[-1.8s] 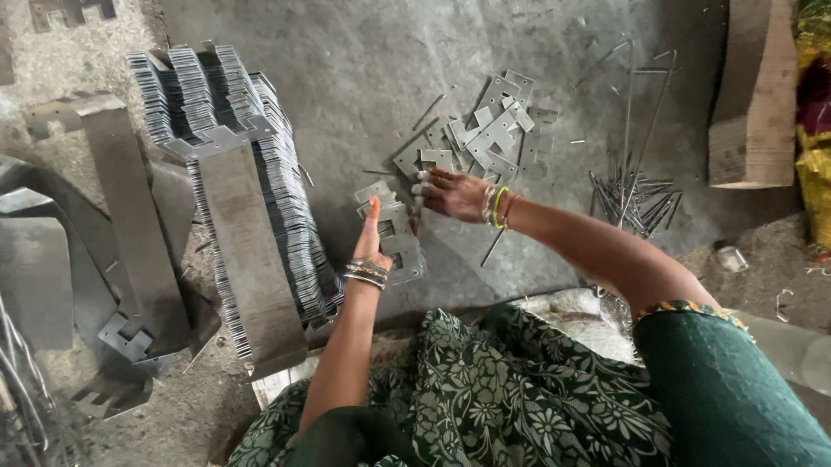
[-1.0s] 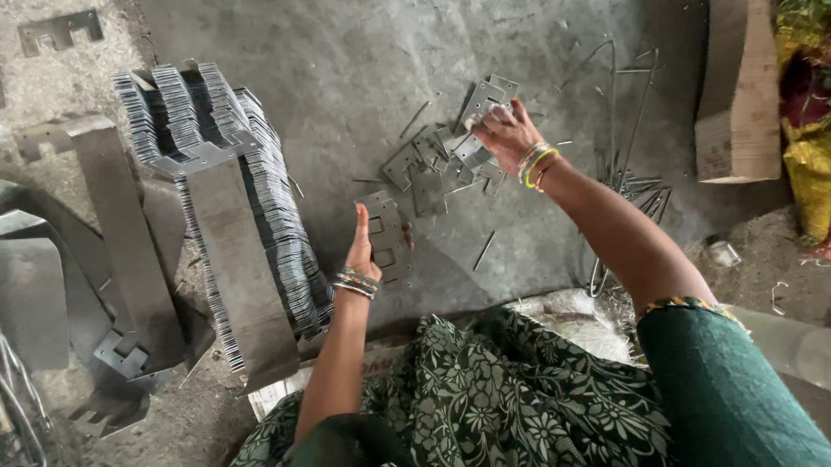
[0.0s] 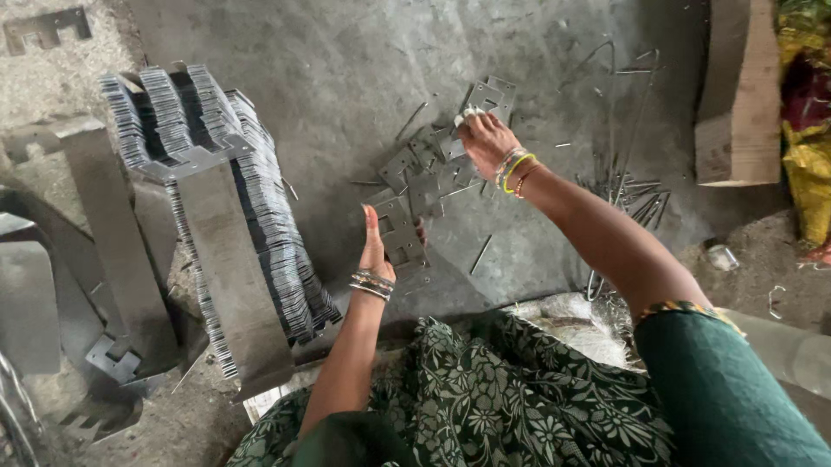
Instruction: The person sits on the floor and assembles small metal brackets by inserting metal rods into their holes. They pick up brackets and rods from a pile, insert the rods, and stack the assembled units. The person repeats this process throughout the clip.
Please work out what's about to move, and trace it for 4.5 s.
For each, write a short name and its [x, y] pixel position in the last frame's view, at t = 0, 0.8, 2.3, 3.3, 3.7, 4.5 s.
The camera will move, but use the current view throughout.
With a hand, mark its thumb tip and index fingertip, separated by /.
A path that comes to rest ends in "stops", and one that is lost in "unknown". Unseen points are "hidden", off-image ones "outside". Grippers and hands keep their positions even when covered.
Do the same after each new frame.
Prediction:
stack of E-shaped metal plates: [400, 241] [406, 232] [423, 237] [406, 243] [411, 246] [409, 252]
E-shaped metal plate: [487, 100] [487, 100] [487, 100] [503, 199] [502, 207] [499, 183]
left hand: [364, 197]/[391, 203] [372, 198]/[404, 201] [402, 200]/[421, 201] [365, 204]/[415, 209] [374, 214]/[423, 220] [365, 214]/[426, 219]
right hand: [466, 144]/[452, 114] [462, 184]/[474, 133] [488, 172]/[503, 157] [516, 192]/[520, 169] [490, 207]/[517, 157] [492, 185]/[498, 149]

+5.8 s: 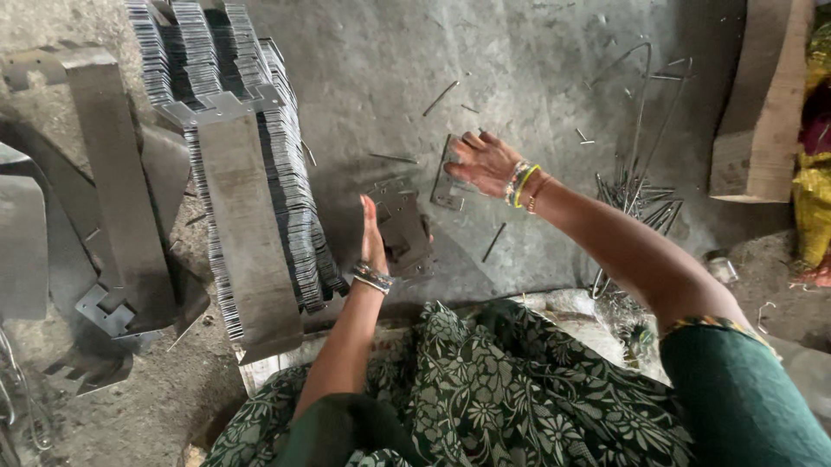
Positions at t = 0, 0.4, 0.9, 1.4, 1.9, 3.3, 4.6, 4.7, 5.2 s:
stack of E-shaped metal plates: [403, 231] [397, 234] [391, 236] [392, 238] [391, 236] [434, 216] [455, 232] [459, 234] [459, 222]
left hand: [358, 185]/[363, 173] [349, 194]/[350, 183] [347, 200]/[343, 191] [345, 197]/[344, 189] [342, 202]/[384, 184] [454, 213]/[454, 201] [416, 191]/[432, 164] [417, 195]/[424, 165] [405, 190]/[426, 167]
right hand: [456, 177]/[439, 170] [463, 165]/[433, 160] [500, 187]/[474, 175] [508, 151]/[503, 150] [447, 167]/[437, 173] [505, 207]/[504, 187] [472, 240]/[492, 195] [468, 243]/[490, 197] [464, 233]/[494, 188]

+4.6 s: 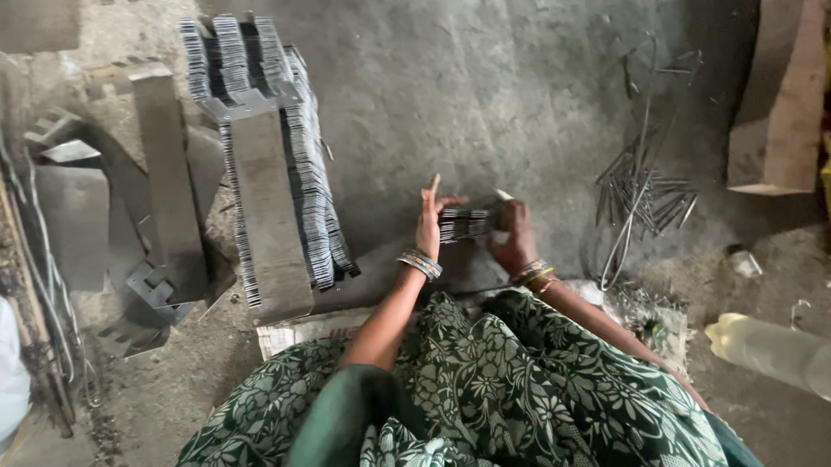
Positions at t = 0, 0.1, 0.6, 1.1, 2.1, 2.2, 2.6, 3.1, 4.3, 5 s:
stack of E-shaped metal plates: [464, 224] [468, 226] [468, 216] [480, 218] [359, 113] [316, 104] [285, 112] [277, 106] hidden hidden
left hand: [425, 184]/[443, 160] [426, 187]/[435, 161] [415, 184]/[438, 165] [471, 235]/[474, 203] [357, 146]/[338, 123] [302, 131]/[295, 102] [272, 136]/[249, 87] [291, 123]/[195, 64] [205, 213]/[169, 201] [130, 349]/[124, 352]
right hand: [481, 233]/[500, 189] [477, 236]/[497, 190] [473, 226]/[501, 182] [476, 234]/[502, 191] [504, 243]/[528, 208] [506, 244]/[525, 209] [515, 245]/[532, 213] [486, 180]/[495, 138] [424, 163]/[411, 110] [497, 213]/[490, 181]

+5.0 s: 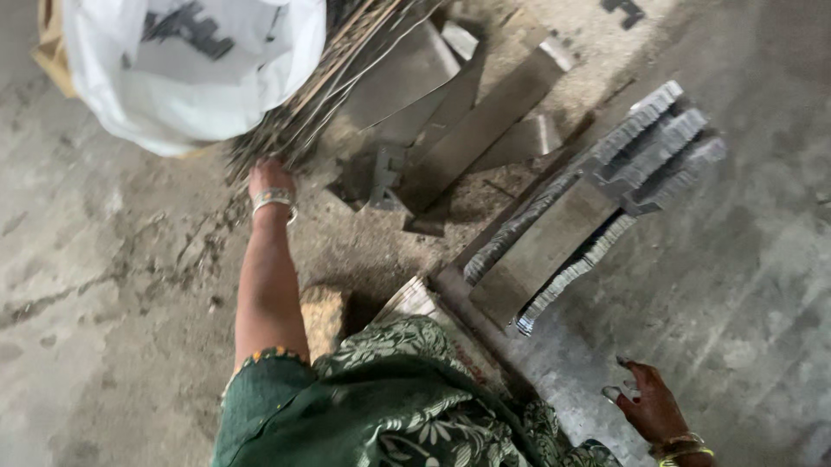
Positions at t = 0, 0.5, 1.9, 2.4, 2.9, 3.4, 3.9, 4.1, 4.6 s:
long twisted metal wire: [357, 75] [399, 69] [399, 86] [411, 147] [466, 41] [425, 84] [302, 129] [334, 67] outside
thin metal wire: hidden [384, 89] [442, 147] stops
left hand: [290, 163]/[284, 159] [346, 174]/[333, 175] [314, 158]/[299, 161] [399, 244]/[393, 262] [438, 261]/[427, 279] [397, 278]/[394, 281] [354, 288]/[351, 285] [374, 274]/[374, 257] [749, 286]/[759, 261]
right hand: [607, 390]/[624, 362] [599, 397]/[611, 370] [601, 404]/[608, 378] [595, 400]/[600, 373] [523, 321]/[527, 286] [520, 339]/[518, 314] [526, 350]/[528, 328] [520, 328]/[529, 303] [769, 241]/[796, 204]

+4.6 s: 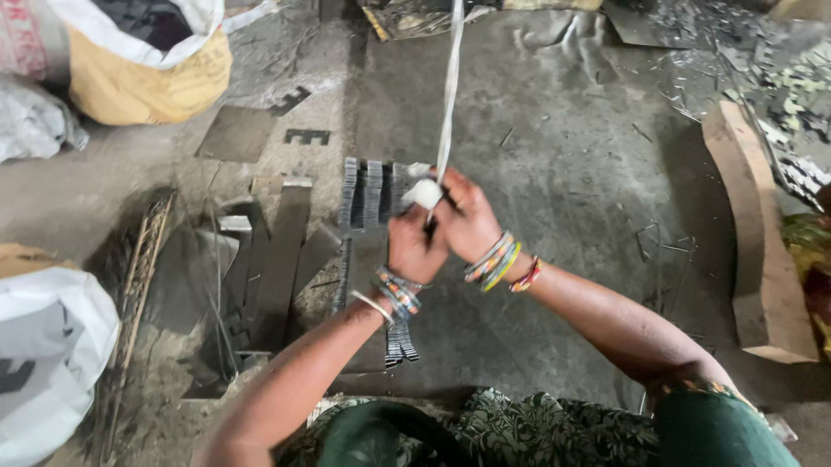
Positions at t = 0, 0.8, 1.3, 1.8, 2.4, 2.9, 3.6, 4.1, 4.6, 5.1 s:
long twisted metal wire: [452, 78] [515, 150] [511, 159] [526, 102] [512, 61] [522, 80] [510, 62] [537, 68] [572, 105] [550, 220]
left hand: [452, 221]/[441, 207] [474, 324]/[469, 301] [470, 298]/[464, 280] [493, 236]/[468, 209] [499, 253]/[464, 226] [498, 252]/[464, 228] [500, 251]/[464, 228] [498, 249]/[464, 228] [497, 234]/[465, 216] [498, 222]/[467, 198]
right hand: [433, 196]/[422, 173] [544, 222]/[535, 217] [557, 271]/[554, 252] [549, 186]/[552, 164] [510, 56]/[504, 56] [538, 110]/[533, 95] [520, 78]/[513, 70] [556, 93]/[548, 84] [664, 173]/[653, 158] [580, 297]/[577, 267]

